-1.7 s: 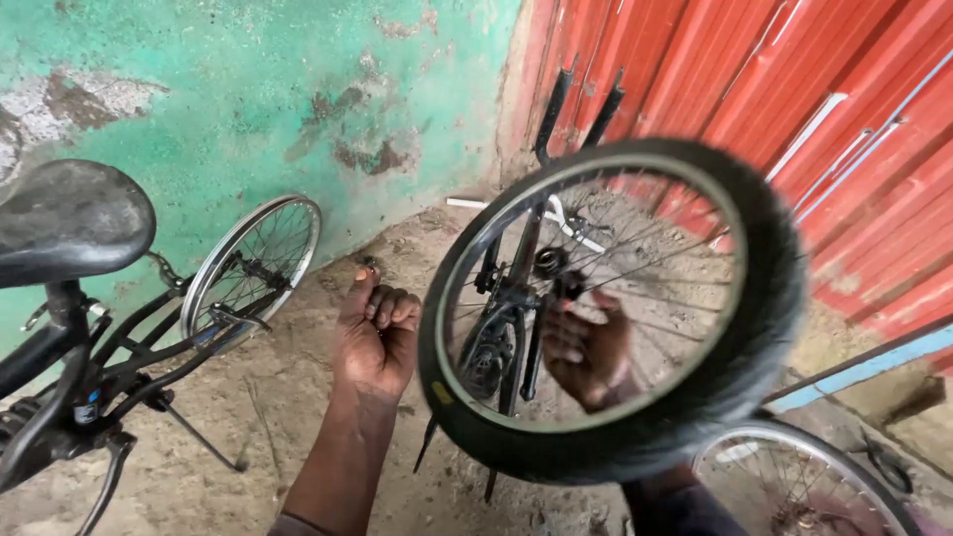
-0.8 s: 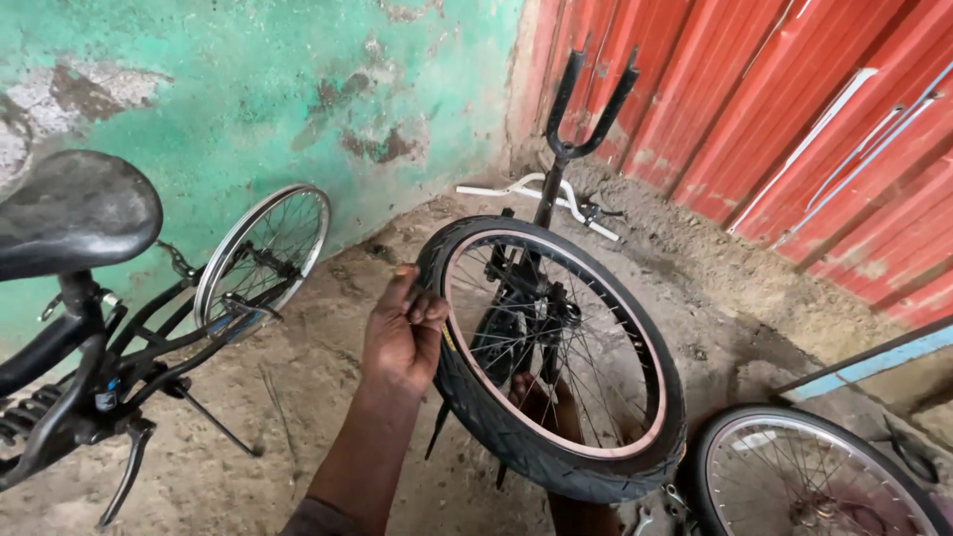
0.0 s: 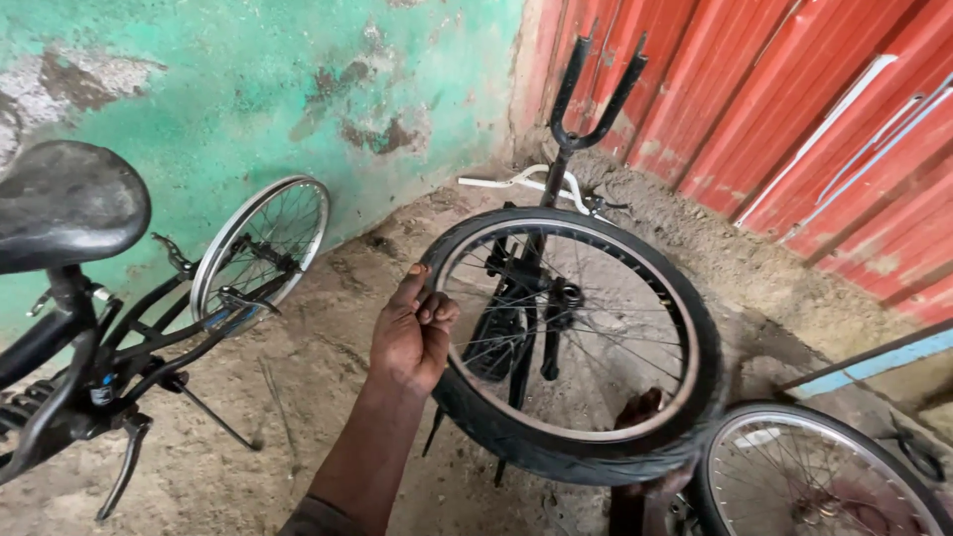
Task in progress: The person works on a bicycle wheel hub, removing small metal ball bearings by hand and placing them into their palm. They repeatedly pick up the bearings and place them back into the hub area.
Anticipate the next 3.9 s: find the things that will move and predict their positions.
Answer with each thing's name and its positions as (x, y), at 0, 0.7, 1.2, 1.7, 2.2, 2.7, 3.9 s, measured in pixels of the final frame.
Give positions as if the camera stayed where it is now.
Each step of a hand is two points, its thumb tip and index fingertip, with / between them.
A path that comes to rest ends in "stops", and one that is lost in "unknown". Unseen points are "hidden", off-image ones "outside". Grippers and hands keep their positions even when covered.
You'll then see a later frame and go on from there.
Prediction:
black bicycle wheel with yellow tire label: (566, 337) (506, 341) (495, 341) (486, 351) stops
left hand: (417, 271)/(427, 264) (413, 274)/(414, 271) (456, 289)/(460, 287) (496, 307)/(501, 306) (496, 312)/(503, 317) (503, 318)/(510, 323) (484, 323)/(496, 322)
right hand: outside/(685, 502) (581, 456)/(543, 460) (577, 439)/(554, 470) (639, 426)/(649, 423) (666, 487)/(674, 420) (633, 452)/(633, 414) (632, 459)/(635, 420)

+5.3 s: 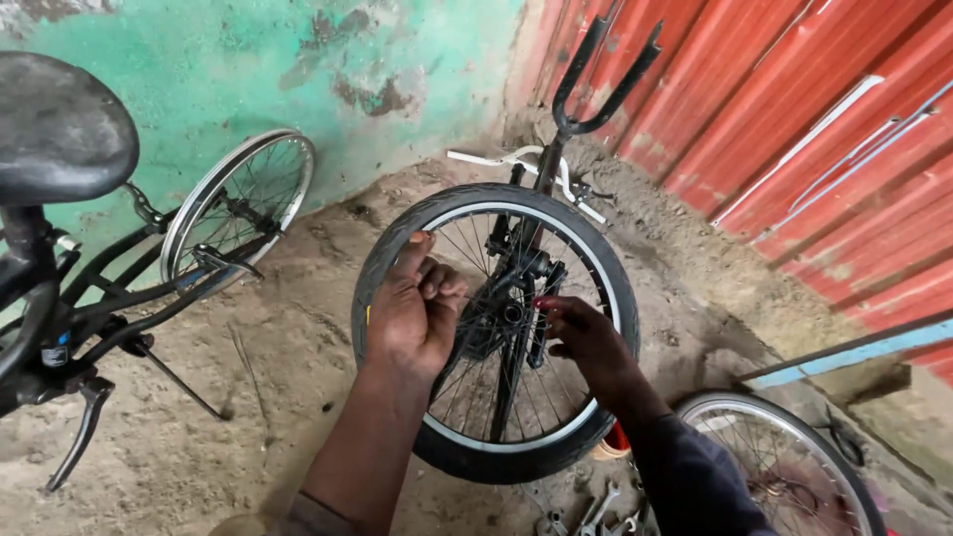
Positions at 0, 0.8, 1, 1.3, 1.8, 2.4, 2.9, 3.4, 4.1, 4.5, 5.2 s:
left hand: (419, 237)/(429, 234) (438, 238)/(450, 236) (440, 238)/(452, 235) (444, 237)/(457, 233) (446, 240)/(458, 232) (449, 242)/(461, 230) (454, 245)/(465, 232) (454, 244)/(467, 232) (453, 244)/(466, 232) (452, 243)/(465, 231) (463, 240)/(477, 230)
right hand: (550, 324)/(542, 301) (543, 317)/(524, 306) (540, 317)/(522, 307) (537, 318)/(520, 308) (561, 297)/(539, 288) (540, 314)/(523, 306) (551, 303)/(525, 294) (550, 313)/(538, 298) (528, 332)/(521, 313) (553, 322)/(551, 301) (510, 367)/(528, 278)

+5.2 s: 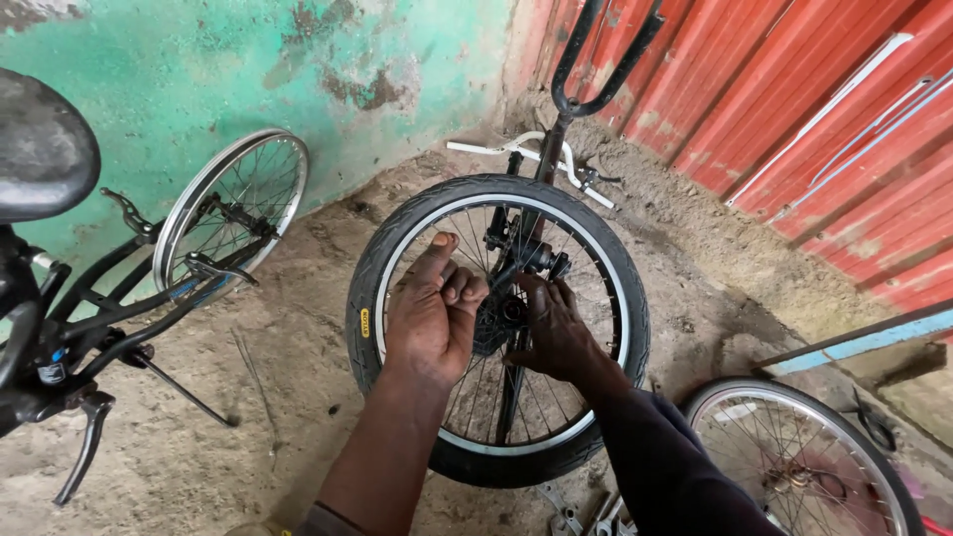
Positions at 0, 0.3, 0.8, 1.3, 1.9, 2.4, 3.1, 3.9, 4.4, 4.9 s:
black bicycle wheel with yellow tire label: (499, 325) (496, 335) (516, 311) (508, 312) (494, 316) (524, 307) (490, 310) (492, 336) stops
right hand: (501, 370)/(516, 278) (495, 353)/(514, 290) (504, 321)/(564, 270) (527, 279)/(570, 281) (541, 270)/(567, 295) (628, 232)/(579, 268) (603, 284)/(557, 308) (569, 303)/(561, 340) (532, 357)/(526, 328) (509, 354)/(513, 336)

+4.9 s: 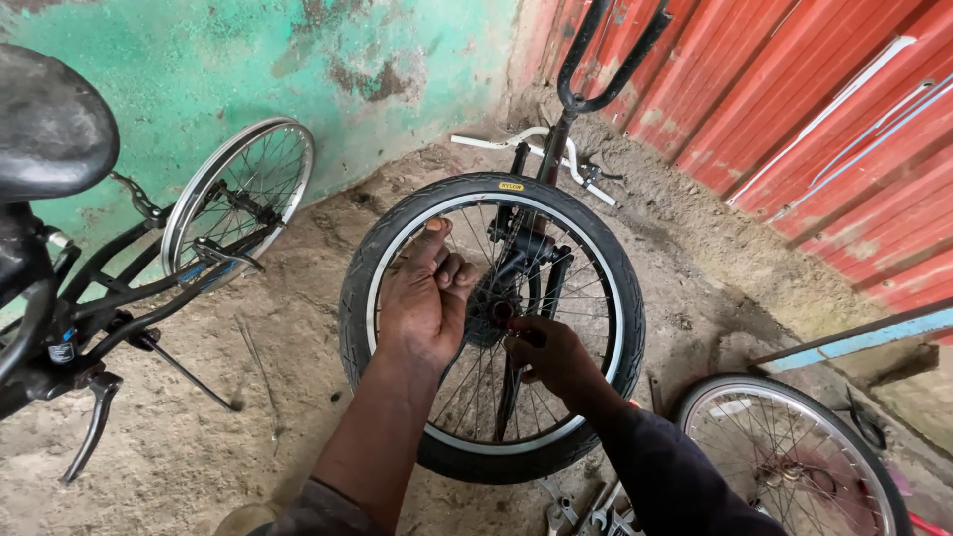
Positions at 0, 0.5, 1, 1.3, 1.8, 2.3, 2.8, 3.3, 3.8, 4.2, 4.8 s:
left hand: (433, 230)/(443, 214) (437, 229)/(445, 218) (441, 228)/(447, 223) (441, 231)/(449, 221) (439, 228)/(450, 220) (438, 225)/(451, 220) (444, 227)/(457, 221) (445, 227)/(458, 219) (453, 216)/(462, 216) (406, 250)/(405, 254) (444, 265)/(457, 257)
right hand: (509, 344)/(513, 326) (500, 345)/(505, 325) (507, 346)/(501, 315) (500, 354)/(500, 322) (509, 339)/(510, 309) (543, 361)/(513, 313) (509, 346)/(505, 315) (497, 347)/(504, 319) (493, 332)/(505, 313) (542, 322)/(535, 319) (515, 321)/(505, 309)

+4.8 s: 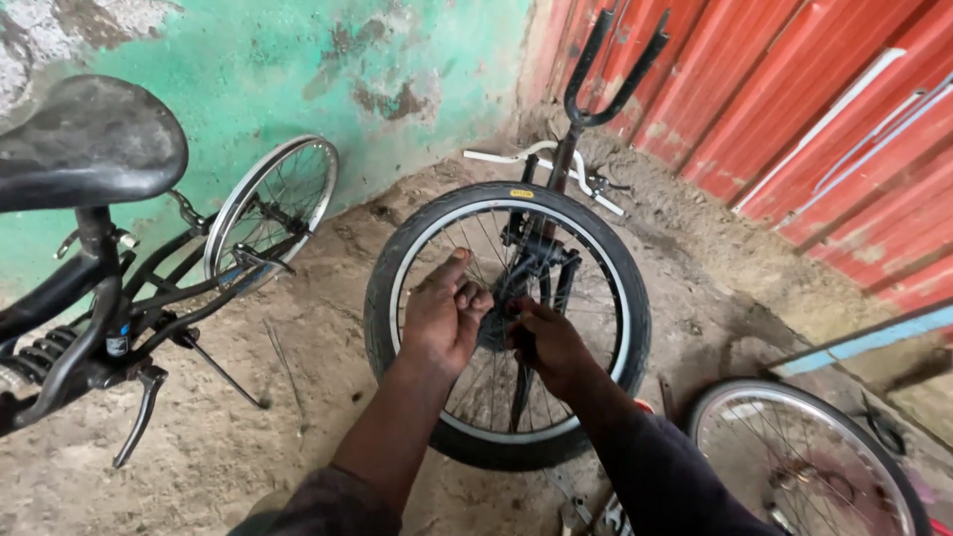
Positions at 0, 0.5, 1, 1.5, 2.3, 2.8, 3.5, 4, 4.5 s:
left hand: (460, 258)/(471, 252) (458, 257)/(467, 255) (449, 258)/(460, 252) (442, 261)/(454, 256) (447, 266)/(459, 266) (476, 270)/(481, 293) (451, 253)/(473, 266) (433, 243)/(462, 249) (438, 246)/(465, 252)
right hand: (525, 313)/(516, 303) (514, 306)/(502, 303) (554, 303)/(538, 297) (525, 306)/(506, 303) (537, 277)/(526, 259) (503, 299)/(498, 274) (563, 265)/(556, 250) (576, 262)/(566, 255) (562, 272)/(554, 265)

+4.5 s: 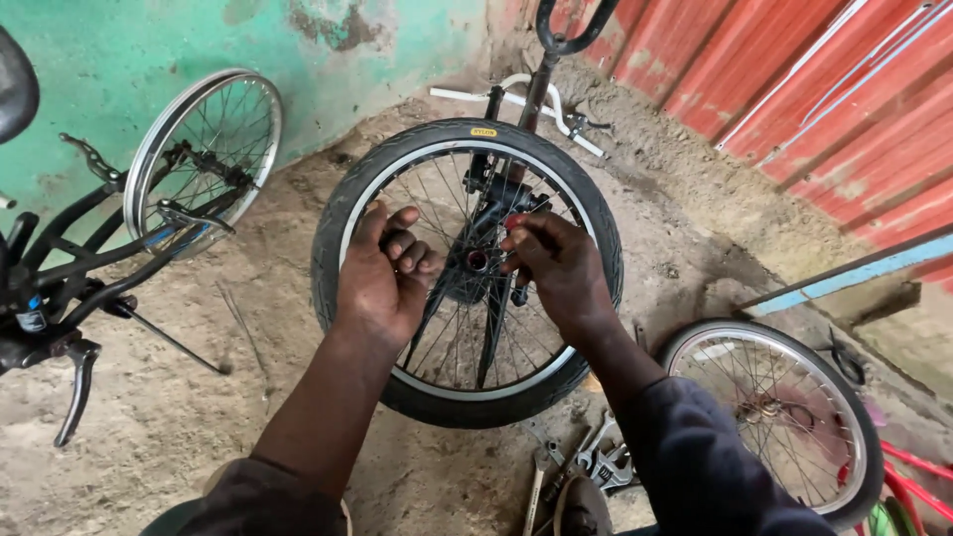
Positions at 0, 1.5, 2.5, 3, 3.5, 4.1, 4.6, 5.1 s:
left hand: (376, 205)/(408, 211) (292, 231)/(420, 171) (318, 227)/(429, 181) (329, 225)/(429, 188) (337, 221)/(431, 190) stops
right hand: (519, 232)/(511, 224) (433, 269)/(412, 246) (439, 263)/(425, 242) (451, 249)/(447, 232) (477, 229)/(464, 230) (468, 245)/(472, 234) (466, 245)/(471, 241) (483, 227)/(471, 233)

